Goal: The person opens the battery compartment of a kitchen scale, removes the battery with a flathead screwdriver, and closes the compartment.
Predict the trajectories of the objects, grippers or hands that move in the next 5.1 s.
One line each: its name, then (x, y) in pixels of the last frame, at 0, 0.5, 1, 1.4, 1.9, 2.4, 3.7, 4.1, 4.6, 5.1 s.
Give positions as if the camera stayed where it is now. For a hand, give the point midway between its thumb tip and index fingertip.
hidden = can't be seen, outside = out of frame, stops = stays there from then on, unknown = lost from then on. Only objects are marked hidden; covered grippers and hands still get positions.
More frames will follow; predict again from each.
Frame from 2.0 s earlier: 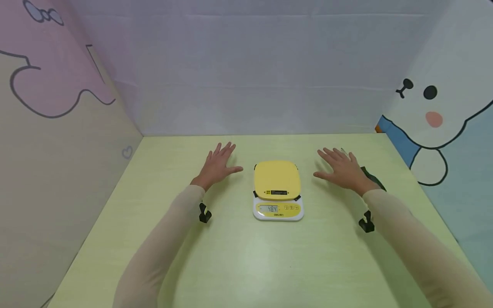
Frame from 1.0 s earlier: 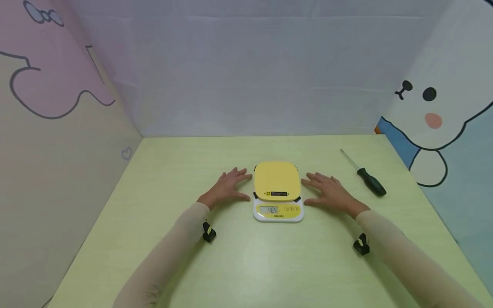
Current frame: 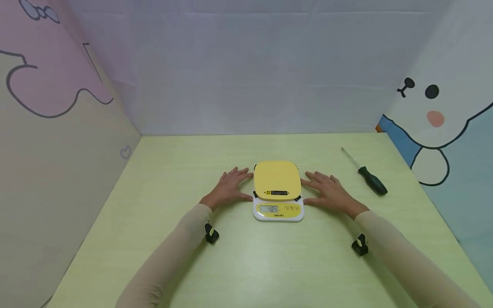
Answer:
yellow and white kitchen scale: (277, 191) (279, 190) (280, 187) (281, 184) (282, 181) (284, 179) (285, 171) (285, 168) stops
left hand: (252, 187) (253, 186) (253, 183) (254, 182) (254, 178) (254, 178) (256, 170) (255, 167) (254, 164) (254, 163)
right hand: (301, 191) (302, 190) (304, 188) (305, 185) (307, 181) (308, 180) (308, 172) (308, 169) (308, 166) (306, 165)

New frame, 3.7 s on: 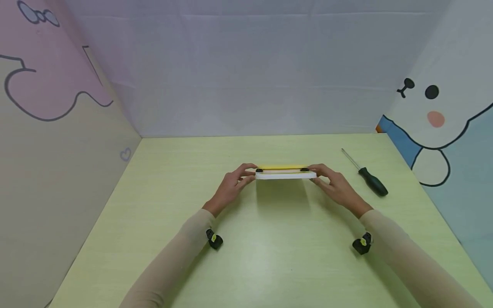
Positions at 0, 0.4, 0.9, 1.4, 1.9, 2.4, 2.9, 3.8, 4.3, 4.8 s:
yellow and white kitchen scale: (285, 173) (285, 170) (284, 168) (283, 166) (283, 165) (283, 164) (282, 163) (282, 162) (282, 165) (282, 171)
left hand: (255, 172) (255, 169) (254, 166) (254, 164) (255, 164) (254, 163) (254, 161) (254, 160) (255, 161) (256, 166)
right hand: (308, 173) (308, 170) (308, 168) (306, 167) (307, 167) (307, 165) (307, 164) (307, 163) (306, 164) (305, 168)

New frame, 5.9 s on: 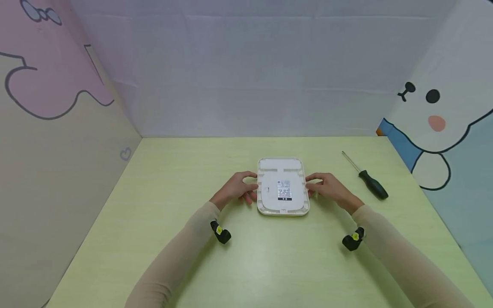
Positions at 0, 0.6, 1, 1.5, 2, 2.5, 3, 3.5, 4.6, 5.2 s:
white battery cover: (271, 189) (271, 189) (272, 189) (272, 189) (273, 191) (276, 194) (278, 195) (280, 196) (287, 195) (287, 195)
left hand: (257, 182) (256, 181) (258, 166) (262, 166) (259, 168) (255, 172) (252, 176) (249, 180) (247, 191) (250, 177)
right hand: (304, 184) (305, 185) (304, 199) (300, 206) (303, 205) (309, 202) (312, 199) (314, 193) (315, 182) (315, 196)

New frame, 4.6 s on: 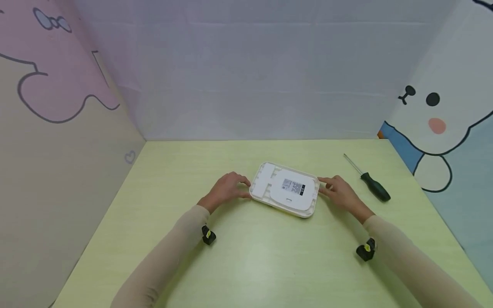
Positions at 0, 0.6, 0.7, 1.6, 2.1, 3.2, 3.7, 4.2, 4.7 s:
left hand: (249, 193) (253, 179) (254, 178) (250, 182) (249, 185) (255, 185) stops
right hand: (317, 184) (317, 198) (316, 199) (315, 192) (313, 188) (293, 191) stops

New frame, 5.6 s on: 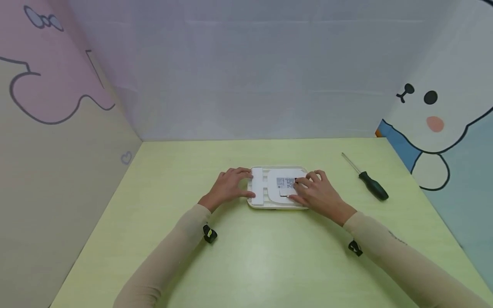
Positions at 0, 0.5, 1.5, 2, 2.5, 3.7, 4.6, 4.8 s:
white battery cover: (288, 192) (288, 193) (305, 184) (324, 184) (334, 186) stops
right hand: (292, 192) (297, 195) (314, 186) (335, 186) (345, 191) (365, 181) (369, 177) (370, 173)

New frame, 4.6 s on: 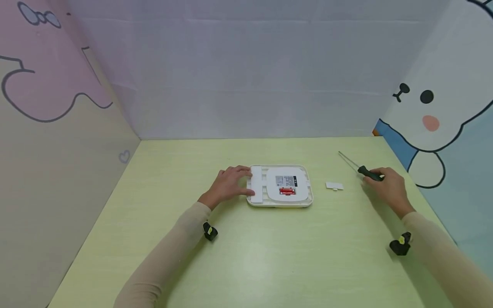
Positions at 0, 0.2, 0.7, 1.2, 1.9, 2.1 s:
green-handled screwdriver: (364, 171) (364, 168) (357, 163) (344, 161) (331, 174) (329, 175)
right hand: (367, 175) (367, 171) (361, 166) (349, 165) (337, 174) (334, 176)

